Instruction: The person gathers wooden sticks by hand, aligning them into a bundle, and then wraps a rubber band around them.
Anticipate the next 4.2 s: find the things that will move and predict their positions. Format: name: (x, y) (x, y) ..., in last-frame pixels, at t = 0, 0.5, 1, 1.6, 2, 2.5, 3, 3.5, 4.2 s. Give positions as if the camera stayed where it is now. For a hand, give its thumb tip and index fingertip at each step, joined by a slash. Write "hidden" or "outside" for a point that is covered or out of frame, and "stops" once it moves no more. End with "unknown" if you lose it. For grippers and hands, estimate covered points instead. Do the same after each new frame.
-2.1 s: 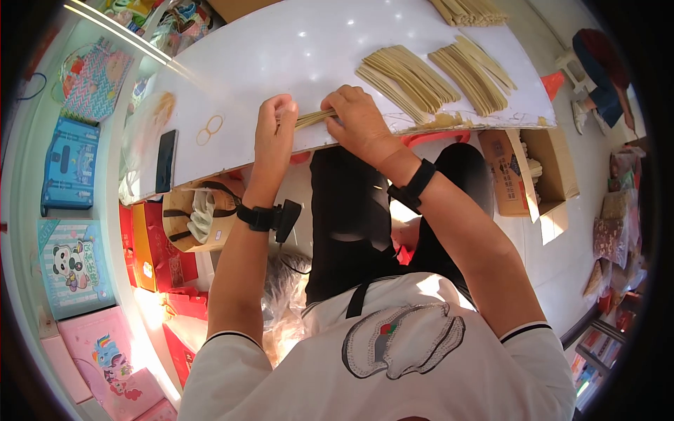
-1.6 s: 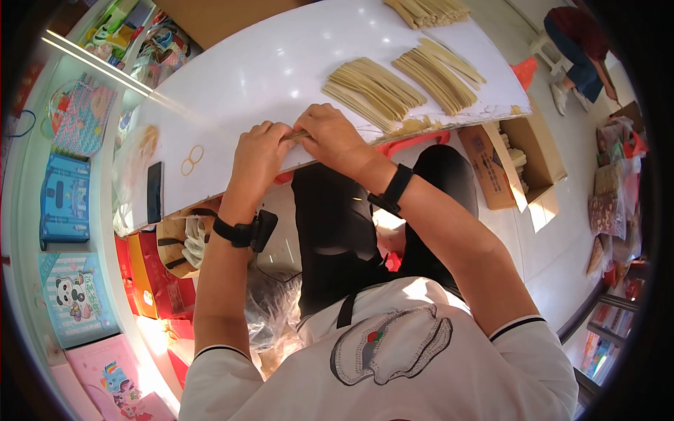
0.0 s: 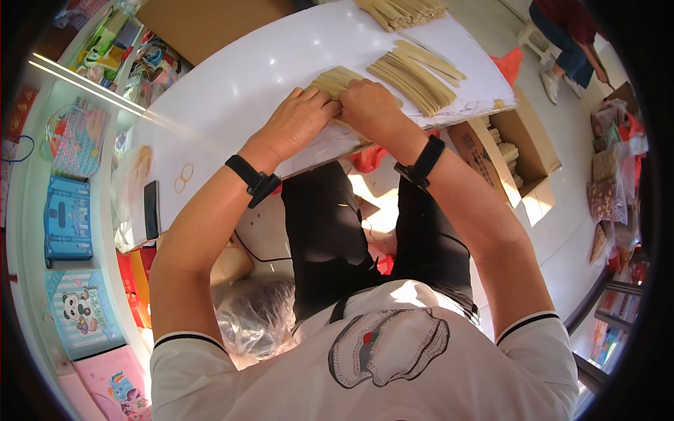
bundle of wooden sticks: (337, 100) (350, 101) (352, 99) (353, 102) (350, 99) (355, 104) (350, 104) (305, 111) (296, 111)
pile of wooden sticks: (413, 83) (413, 83) (413, 83) (413, 83) (413, 83) (413, 83) (413, 83) (407, 79) (398, 80)
left hand: (326, 118)/(336, 110) (329, 117)/(336, 102) (330, 109)/(339, 100) (331, 110)/(344, 83) (334, 109)/(353, 76) (344, 113)/(358, 79) (341, 122)/(350, 91) (301, 131)/(294, 99) (297, 130)/(281, 106)
right hand: (346, 107)/(350, 106) (375, 82)/(377, 82) (368, 84)/(377, 82) (361, 90)/(372, 86) (352, 119)/(366, 88) (355, 120)/(366, 92) (360, 118)/(365, 93) (424, 85)/(433, 70) (408, 101)/(421, 76)

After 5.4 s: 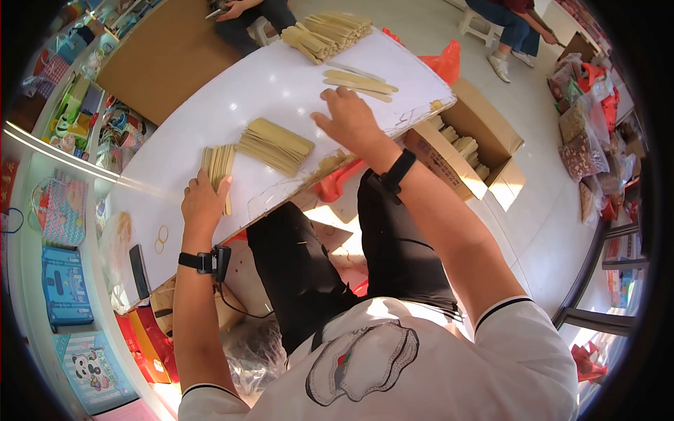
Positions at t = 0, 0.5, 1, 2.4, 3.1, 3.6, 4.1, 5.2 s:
bundle of wooden sticks: (217, 174) (218, 172) (218, 171) (212, 171) (211, 178) (219, 183) (212, 190) (210, 199)
pile of wooden sticks: (275, 146) (275, 146) (275, 146) (273, 147) (272, 149) (269, 154) stops
left hand: (228, 181)/(202, 172) (225, 183)/(204, 171) (225, 183)/(204, 170) (225, 180)/(201, 172) (226, 185)/(201, 177) (240, 184)/(208, 180) (230, 190)/(201, 189) (240, 166)/(251, 169)
right hand: (315, 117)/(326, 98) (387, 90)/(389, 86) (388, 90)/(389, 89) (292, 132)/(305, 131) (268, 136)/(297, 132) (263, 146)/(291, 137) (255, 165)/(265, 129) (262, 160)/(282, 135)

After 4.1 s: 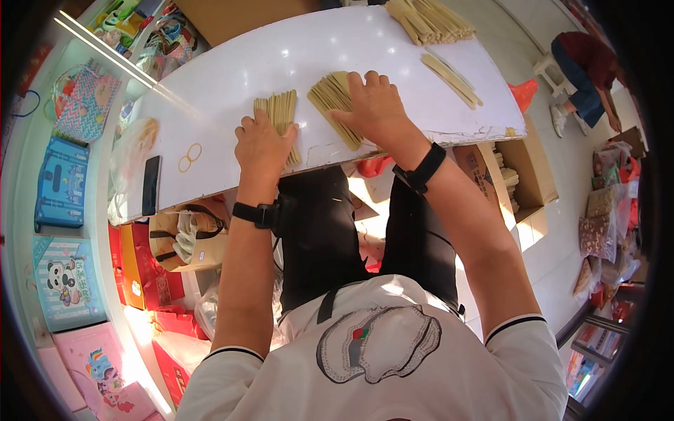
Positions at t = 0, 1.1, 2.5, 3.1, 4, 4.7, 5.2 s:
bundle of wooden sticks: (277, 121) (275, 130) (295, 121) (302, 124) stops
left hand: (296, 129)/(261, 117) (327, 107)/(328, 115) (327, 111)/(307, 116) (303, 118)/(285, 109) (275, 120)/(260, 128) (276, 117)/(263, 131) (281, 109)/(263, 127)
right hand: (334, 113)/(357, 83) (343, 112)/(368, 95) (329, 115)/(353, 106) (330, 122)/(351, 109) (326, 113)/(345, 111) stops

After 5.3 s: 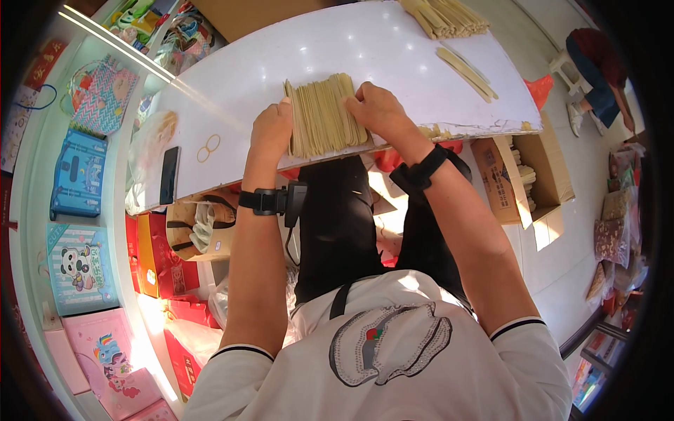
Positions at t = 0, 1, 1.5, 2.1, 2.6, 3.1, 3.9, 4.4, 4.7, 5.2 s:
left hand: (291, 103)/(285, 112) (309, 105)/(290, 116) (315, 109)/(292, 116) (320, 107)/(292, 117) (321, 105)/(295, 116) (323, 99)/(293, 110) (324, 101)/(317, 114) (315, 108)/(304, 110) (306, 108)/(297, 104) (326, 114)/(309, 111)
right hand: (347, 101)/(361, 101) (345, 101)/(361, 101) (344, 102)/(359, 101) (350, 96)/(356, 100) (346, 99)/(351, 104) (341, 100)/(347, 106) (345, 100)/(345, 109) stops

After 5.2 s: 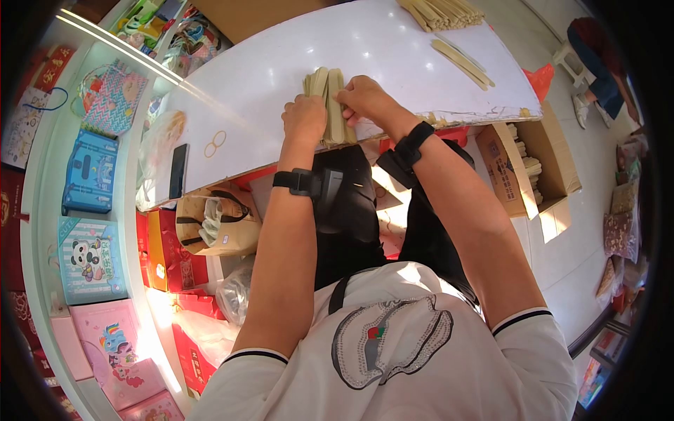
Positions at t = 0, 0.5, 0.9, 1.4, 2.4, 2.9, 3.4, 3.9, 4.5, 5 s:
bundle of wooden sticks: (329, 105) (329, 105) (325, 115) (329, 117) (356, 155) (329, 71) (331, 75) (333, 77) stops
left hand: (324, 107)/(309, 105) (339, 95)/(307, 100) (341, 120)/(306, 105) (340, 124)/(314, 109) (352, 170)/(335, 139) (353, 90)/(312, 66) (359, 91)/(312, 67) (359, 94)/(324, 71) (357, 95)/(325, 71) (365, 99)/(324, 80)
right hand: (335, 95)/(341, 104) (336, 93)/(334, 104) (342, 106)/(334, 116) (349, 139)/(349, 151) (346, 147)/(329, 145) (304, 102)/(323, 56) (313, 99)/(330, 57) (312, 96)/(324, 64) (310, 91)/(324, 63) (314, 106)/(326, 59)

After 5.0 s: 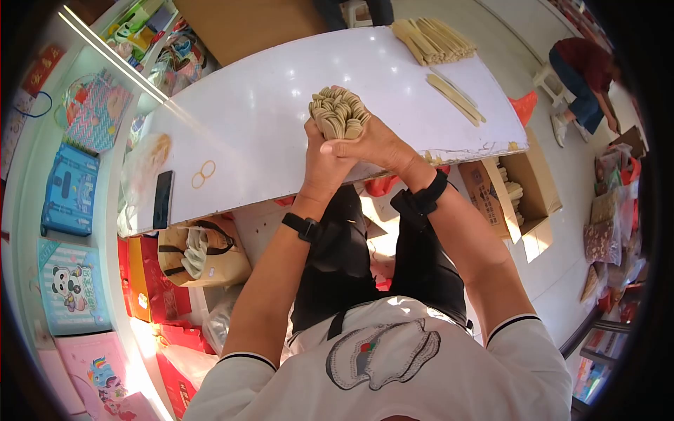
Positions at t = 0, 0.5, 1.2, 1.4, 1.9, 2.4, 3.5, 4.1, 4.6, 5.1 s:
bundle of wooden sticks: (339, 119) (340, 117) (345, 115) (356, 113) (383, 167) (368, 164) (358, 124) (335, 125) (334, 124) (383, 208)
left hand: (367, 139)/(326, 116) (367, 141)/(342, 111) (363, 148)/(340, 113) (369, 149)/(334, 105) (372, 171)/(363, 146) (358, 144)/(350, 140) (332, 107)/(333, 108) (312, 114)/(310, 112) (318, 122)/(318, 113) (381, 209)/(363, 184)
right hand: (322, 149)/(331, 95) (321, 133)/(326, 101) (324, 134)/(328, 107) (336, 124)/(333, 108) (381, 143)/(360, 140) (377, 135)/(358, 134) (341, 118)/(341, 104) (317, 127)/(321, 107) (311, 124)/(319, 106) (378, 195)/(362, 183)

